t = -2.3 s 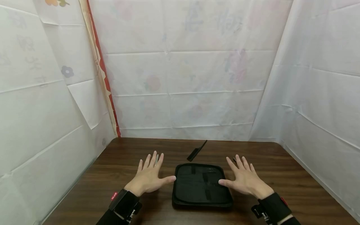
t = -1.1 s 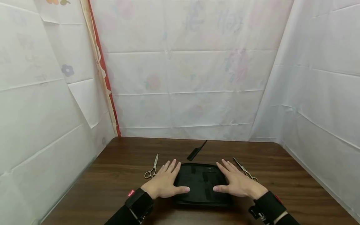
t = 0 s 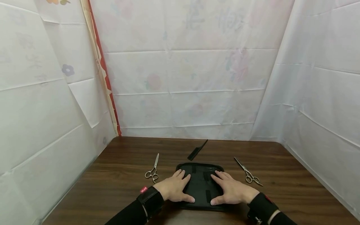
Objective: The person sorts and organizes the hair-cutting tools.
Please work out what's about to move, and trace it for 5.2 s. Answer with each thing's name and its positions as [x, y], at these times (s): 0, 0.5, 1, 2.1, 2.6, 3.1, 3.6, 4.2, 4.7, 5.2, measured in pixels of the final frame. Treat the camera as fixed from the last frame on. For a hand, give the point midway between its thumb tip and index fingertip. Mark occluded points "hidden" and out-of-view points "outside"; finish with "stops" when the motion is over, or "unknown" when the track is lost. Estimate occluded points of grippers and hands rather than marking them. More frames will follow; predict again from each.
right hand: [206, 189] [206, 190] [207, 190] [224, 171] [236, 168] [240, 173] [243, 179] [246, 178] [246, 183] [246, 182]

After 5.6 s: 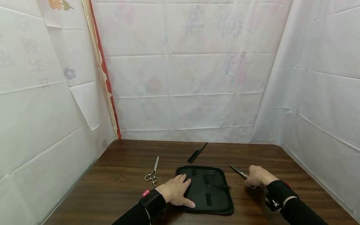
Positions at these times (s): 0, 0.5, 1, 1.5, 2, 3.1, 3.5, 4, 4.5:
silver hair-cutting scissors: [244, 174] [243, 175] [241, 175] [236, 173] [233, 173] [227, 179] stops
right hand: [246, 184] [247, 185] [243, 183] [238, 183] [236, 182] [232, 186] stops

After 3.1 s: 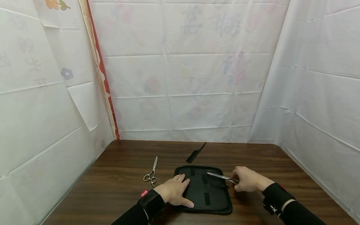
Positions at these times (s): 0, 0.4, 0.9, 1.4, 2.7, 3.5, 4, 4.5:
silver hair-cutting scissors: [226, 178] [226, 179] [226, 180] [225, 180] [224, 180] [220, 179] stops
right hand: [230, 186] [230, 186] [231, 186] [229, 187] [227, 187] [224, 185] stops

